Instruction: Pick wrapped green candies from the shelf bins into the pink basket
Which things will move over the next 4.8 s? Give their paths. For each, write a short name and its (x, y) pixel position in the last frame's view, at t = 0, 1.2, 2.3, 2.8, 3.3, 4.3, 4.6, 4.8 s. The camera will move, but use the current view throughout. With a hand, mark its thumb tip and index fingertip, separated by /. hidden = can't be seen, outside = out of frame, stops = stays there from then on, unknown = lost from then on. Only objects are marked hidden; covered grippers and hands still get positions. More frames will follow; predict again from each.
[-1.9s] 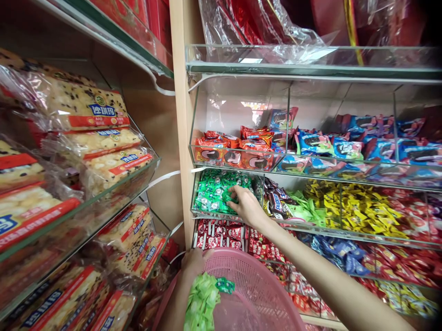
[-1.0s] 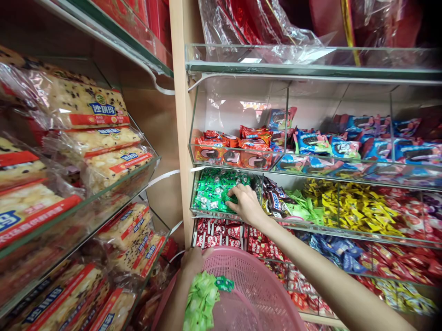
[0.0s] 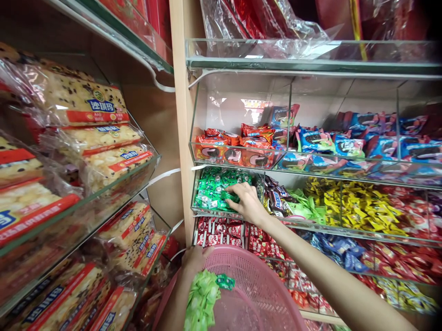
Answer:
pink plastic basket: (231, 301) (232, 316) (230, 312) (230, 314) (231, 316) stops
small bunch of green wrapped candies: (229, 195) hidden (224, 293) (225, 295) (225, 293) hidden hidden hidden

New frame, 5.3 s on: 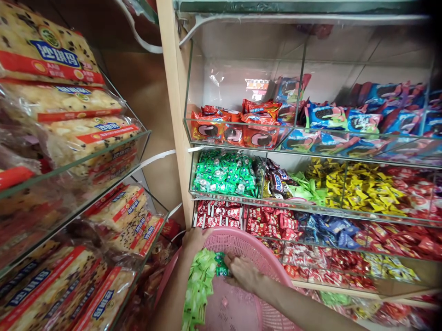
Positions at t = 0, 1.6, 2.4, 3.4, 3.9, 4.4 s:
right hand: (229, 280)/(225, 265) (239, 259)/(238, 260) (234, 264)/(238, 261) (239, 281)/(238, 278) (240, 276)/(231, 265) (237, 270)/(229, 260)

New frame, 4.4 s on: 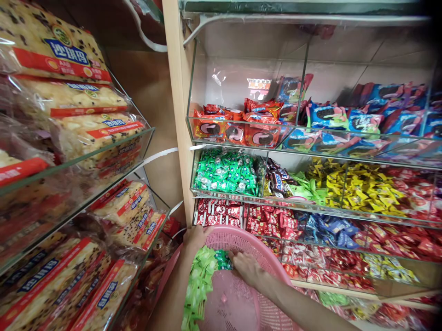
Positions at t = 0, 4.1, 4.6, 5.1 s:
pink plastic basket: (229, 289) (229, 277) (230, 280) (230, 283)
small bunch of green wrapped candies: hidden hidden (231, 180) (223, 218)
right hand: (236, 267)/(228, 258) (233, 186)/(227, 186) (234, 183)/(228, 181) (228, 223)/(222, 221)

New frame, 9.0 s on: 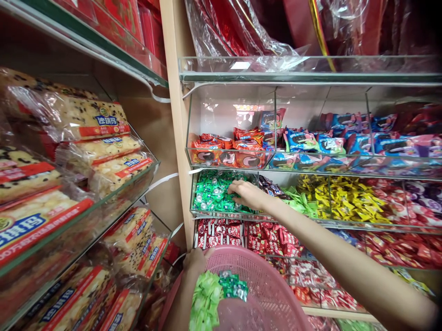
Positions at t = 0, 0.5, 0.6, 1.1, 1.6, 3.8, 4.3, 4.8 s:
pink plastic basket: hidden hidden hidden (238, 317) (238, 318) (234, 303) hidden hidden
small bunch of green wrapped candies: (231, 194) (227, 201) (224, 216) (239, 279) hidden hidden hidden hidden
right hand: (234, 199)/(229, 195) (230, 204)/(224, 199) (227, 221)/(220, 216) (246, 277)/(236, 274) (250, 287)/(236, 274) (232, 202)/(224, 198) (236, 197)/(231, 196) (237, 195)/(231, 193)

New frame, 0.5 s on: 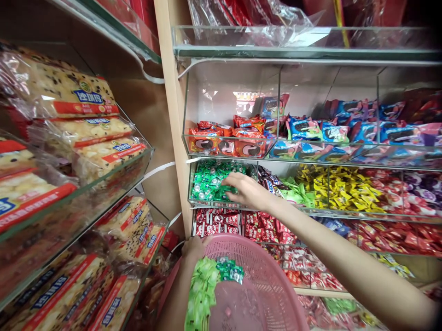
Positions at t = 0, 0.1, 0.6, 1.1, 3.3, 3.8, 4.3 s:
pink plastic basket: hidden hidden (233, 297) (233, 299) (230, 286) hidden hidden
small bunch of green wrapped candies: (225, 190) (221, 206) (235, 264) hidden hidden hidden hidden
right hand: (228, 193)/(221, 189) (224, 210)/(217, 206) (241, 262)/(232, 259) (246, 271)/(233, 260) (229, 192)/(222, 188) (234, 187)/(228, 186) (235, 185)/(229, 183)

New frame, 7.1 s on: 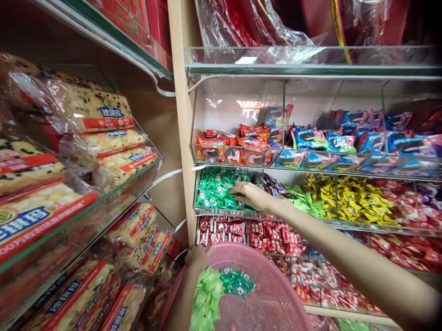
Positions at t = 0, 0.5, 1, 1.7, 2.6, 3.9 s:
pink plastic basket: (237, 301) (236, 302) (239, 310) (238, 312) (238, 311) hidden
green wrapped candy: hidden (233, 195) (235, 265) hidden hidden hidden
right hand: (235, 198)/(228, 195) (235, 197)/(228, 194) (237, 267)/(232, 265) (238, 278)/(232, 268) (237, 279)/(236, 262) (236, 202)/(236, 199)

